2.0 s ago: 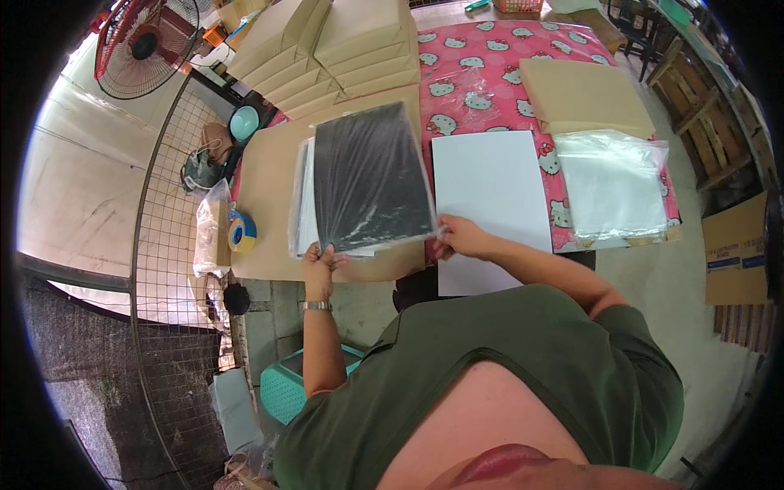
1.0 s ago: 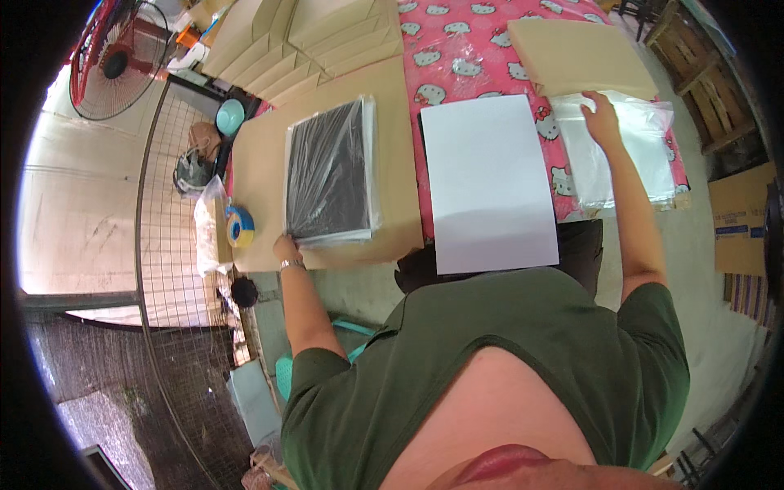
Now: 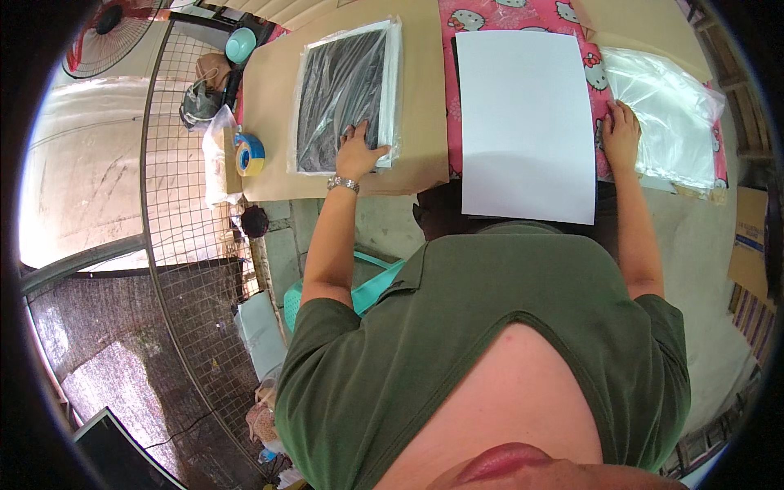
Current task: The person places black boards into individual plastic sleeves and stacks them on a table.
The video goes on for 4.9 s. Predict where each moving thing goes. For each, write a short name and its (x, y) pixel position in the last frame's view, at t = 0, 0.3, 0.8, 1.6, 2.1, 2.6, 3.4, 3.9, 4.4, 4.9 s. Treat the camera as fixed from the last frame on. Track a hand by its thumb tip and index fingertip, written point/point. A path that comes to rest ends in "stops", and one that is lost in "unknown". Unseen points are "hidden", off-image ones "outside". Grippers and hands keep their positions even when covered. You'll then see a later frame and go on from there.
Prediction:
black board in clear plastic sleeve: (342, 98) (339, 98) (338, 97) (338, 96) (337, 94) (331, 89) (344, 100) (349, 97) (385, 114) (353, 130)
stack of plastic-sleeved boards: (353, 103) (353, 103) (353, 103) (353, 103) (355, 100) (356, 97) (352, 104) (349, 99) (377, 117) (383, 133)
left hand: (384, 148)/(362, 120) (380, 147)/(361, 122) (359, 163)/(351, 133) (375, 154)/(362, 126) (374, 153)/(371, 128) (349, 149)/(351, 127) (296, 113)/(282, 117) (309, 111)/(294, 120) (345, 151)/(336, 156) (305, 174)/(311, 177)
right hand: (610, 116)/(613, 102) (610, 116)/(613, 103) (608, 115)/(612, 102) (609, 116)/(613, 101) (609, 115)/(613, 102) (610, 116)/(613, 103) (469, 84)/(461, 79) (381, 112)/(387, 122) (429, 157)/(437, 144) (421, 147)/(431, 127)

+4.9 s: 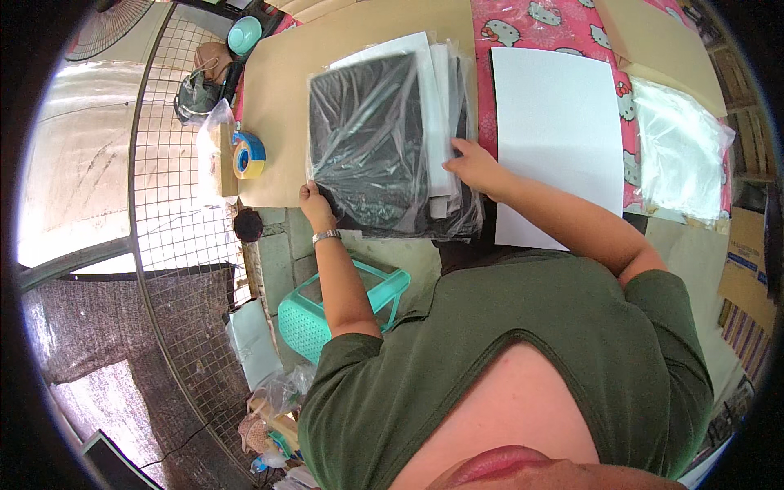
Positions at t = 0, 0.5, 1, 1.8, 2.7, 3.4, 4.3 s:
black board in clear plastic sleeve: (368, 137) (358, 127) (335, 154) (350, 149) (340, 153) (383, 141) (395, 143)
stack of plastic-sleeved boards: (410, 147) (414, 147) (406, 151) (416, 151) (394, 184) (414, 148) (416, 140)
black-and-white board in clear plastic sleeve: hidden hidden hidden (422, 123) (430, 107) (478, 20) (301, 48)
left hand: (311, 181)/(318, 186) (323, 167)/(319, 172) (305, 188)/(304, 190) (325, 194)/(322, 186) (317, 202)/(313, 194) (346, 178)/(343, 168) (298, 157)/(286, 154)
right hand: (447, 165)/(456, 143) (397, 177)/(399, 162) (410, 152)/(413, 148) (432, 150)/(444, 135) (450, 64)/(455, 56) (504, 24)/(505, 7) (477, 51)/(490, 12)

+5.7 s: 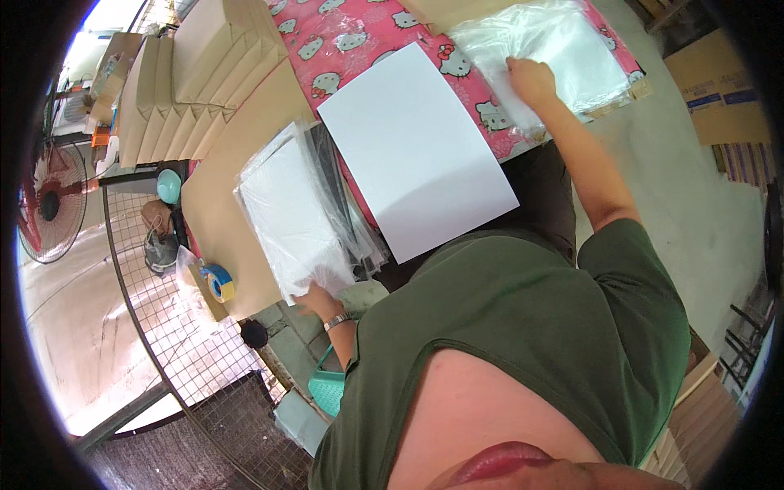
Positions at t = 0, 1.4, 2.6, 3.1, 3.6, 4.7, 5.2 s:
clear plastic sleeve: (545, 67) (525, 75) (499, 192) (463, 181) (377, 238) (374, 199) (390, 154)
left hand: (314, 279)/(294, 291) (339, 224)/(330, 210) (411, 203)/(401, 180) (420, 203)/(411, 186) (299, 228)/(307, 234) (280, 223)/(288, 212) (289, 192)/(294, 177)
right hand: (516, 75)/(515, 69) (531, 24)/(530, 3) (406, 200)/(404, 193) (407, 162)/(411, 164) (455, 243)/(434, 242) (475, 159)/(462, 155) (448, 58)/(424, 47)

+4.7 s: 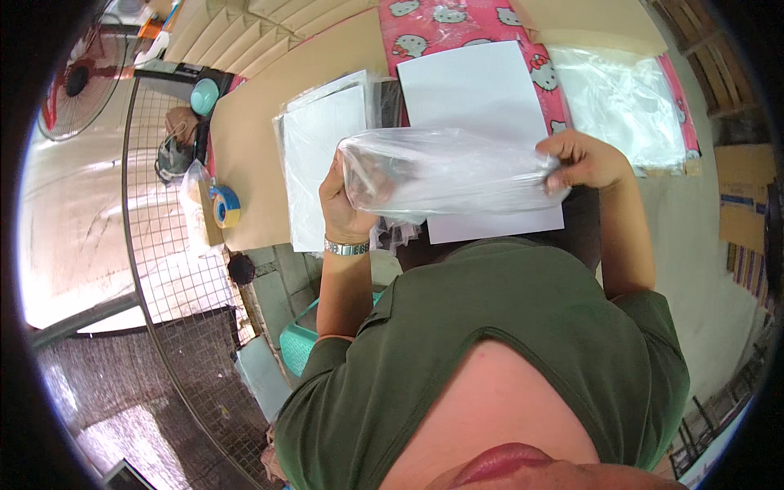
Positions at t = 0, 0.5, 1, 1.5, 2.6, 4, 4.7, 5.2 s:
clear plastic sleeve: (451, 171) (468, 138) (454, 85) (433, 40) (470, 209) (433, 100) (474, 154) (453, 155)
white board with black backing: (478, 137) (478, 137) (474, 148) (473, 116) (470, 231) (433, 100) (474, 154) (451, 155)
left hand: (340, 161)/(354, 153) (353, 135)/(364, 121) (389, 68)/(383, 66) (344, 38)/(348, 46) (259, 207)/(269, 189) (407, 202)/(402, 206) (418, 240)/(419, 250) (417, 253)/(415, 245)
right hand: (555, 172)/(543, 163) (558, 71)/(535, 52) (510, 48)/(509, 36) outside (633, 186)/(601, 119) (564, 174)/(556, 166) (564, 246)/(563, 249) (563, 228)/(555, 225)

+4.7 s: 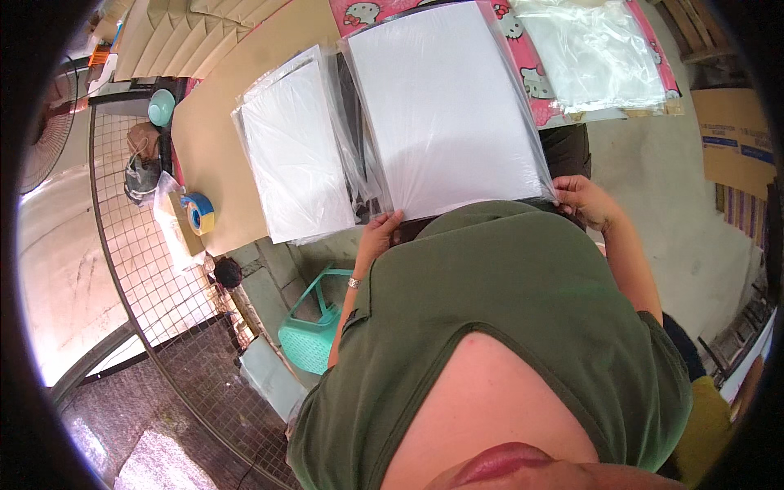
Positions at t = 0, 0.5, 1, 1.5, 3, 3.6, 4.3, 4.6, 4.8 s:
clear plastic sleeve: (443, 113) (419, 118) (220, 139) (320, 131) (365, 74) stops
white board with black backing: (443, 113) (416, 118) (220, 139) (320, 131) (365, 74) stops
left hand: (398, 209)/(400, 220) (399, 223)/(395, 215) (217, 255)/(215, 252) (348, 203)/(341, 202) (575, 409)/(624, 410) outside/(578, 474) unknown
right hand: (552, 195)/(551, 198) (549, 176)/(540, 174) (474, 144)/(466, 137) (544, 138)/(538, 129) (550, 192)/(573, 159) (550, 193)/(573, 159) (548, 191)/(570, 157) stops

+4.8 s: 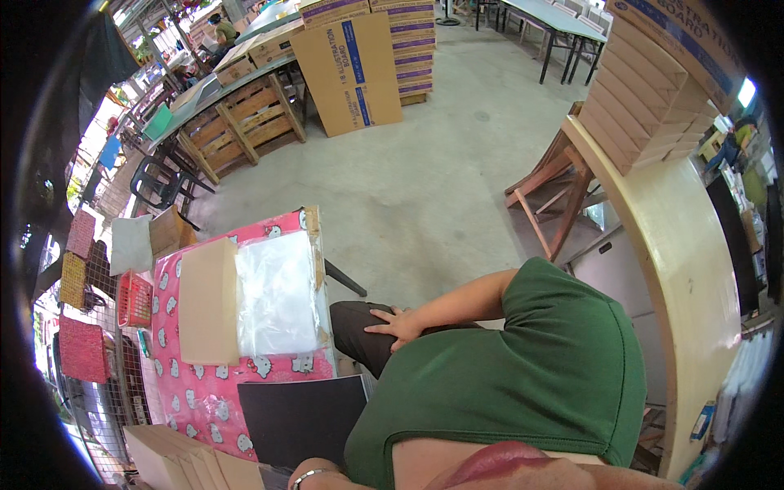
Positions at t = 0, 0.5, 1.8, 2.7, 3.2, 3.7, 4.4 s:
right hand: (396, 352)/(366, 331) (398, 351)/(368, 328) (396, 352)/(368, 328) (355, 337)/(334, 307) (292, 335)/(287, 329) stops

